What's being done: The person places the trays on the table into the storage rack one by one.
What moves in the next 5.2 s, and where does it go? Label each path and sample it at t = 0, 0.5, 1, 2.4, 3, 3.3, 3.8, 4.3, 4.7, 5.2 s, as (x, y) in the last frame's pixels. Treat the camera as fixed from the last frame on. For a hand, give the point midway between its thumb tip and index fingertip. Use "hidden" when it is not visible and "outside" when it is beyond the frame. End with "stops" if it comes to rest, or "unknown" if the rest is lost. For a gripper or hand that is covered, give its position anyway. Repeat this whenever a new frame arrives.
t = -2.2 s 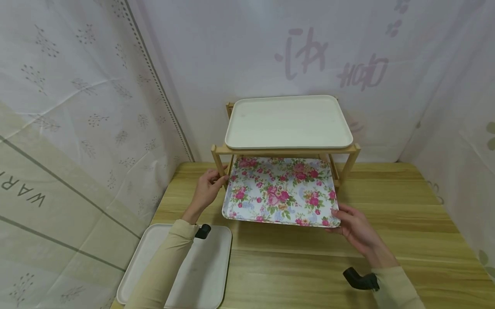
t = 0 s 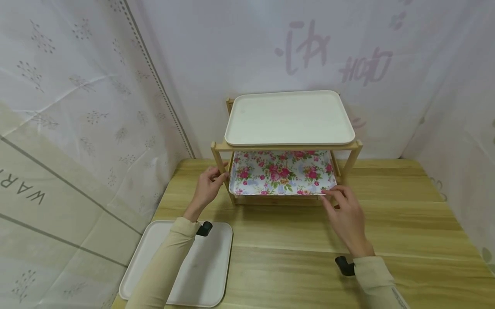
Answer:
right hand: (318, 198) (316, 186) (314, 181) (297, 195) (237, 271) (226, 294) (218, 303) (219, 300) (220, 295) (223, 290)

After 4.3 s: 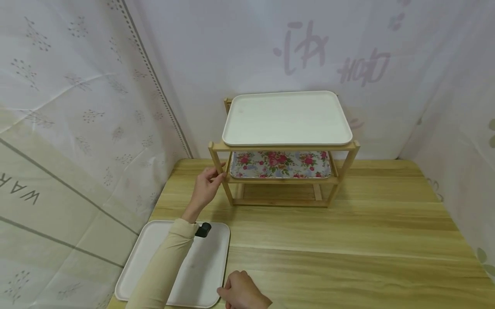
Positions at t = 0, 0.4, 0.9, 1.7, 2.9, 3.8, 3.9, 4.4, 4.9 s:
smaller white tray: (178, 262) (178, 261) (181, 262) (193, 262) (219, 257) (241, 251) (244, 251) (262, 243) (279, 235)
right hand: (216, 301) (217, 295) (219, 291) (231, 279) (258, 266) (286, 257) (289, 257) (307, 255) (322, 250)

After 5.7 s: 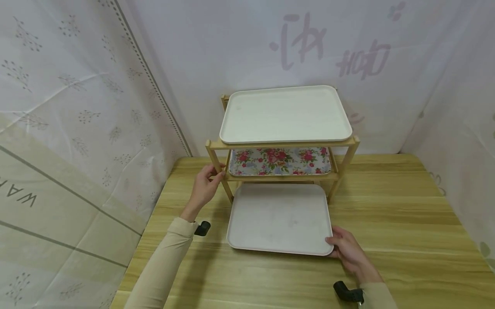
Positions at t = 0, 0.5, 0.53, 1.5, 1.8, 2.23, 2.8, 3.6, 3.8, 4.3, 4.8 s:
smaller white tray: (280, 216) (278, 208) (278, 207) (280, 200) (279, 200) (279, 200) (279, 195) (279, 190) stops
right hand: (320, 233) (316, 224) (316, 224) (318, 217) (311, 228) (311, 231) (309, 221) (307, 210) (307, 207) (306, 203) (306, 200)

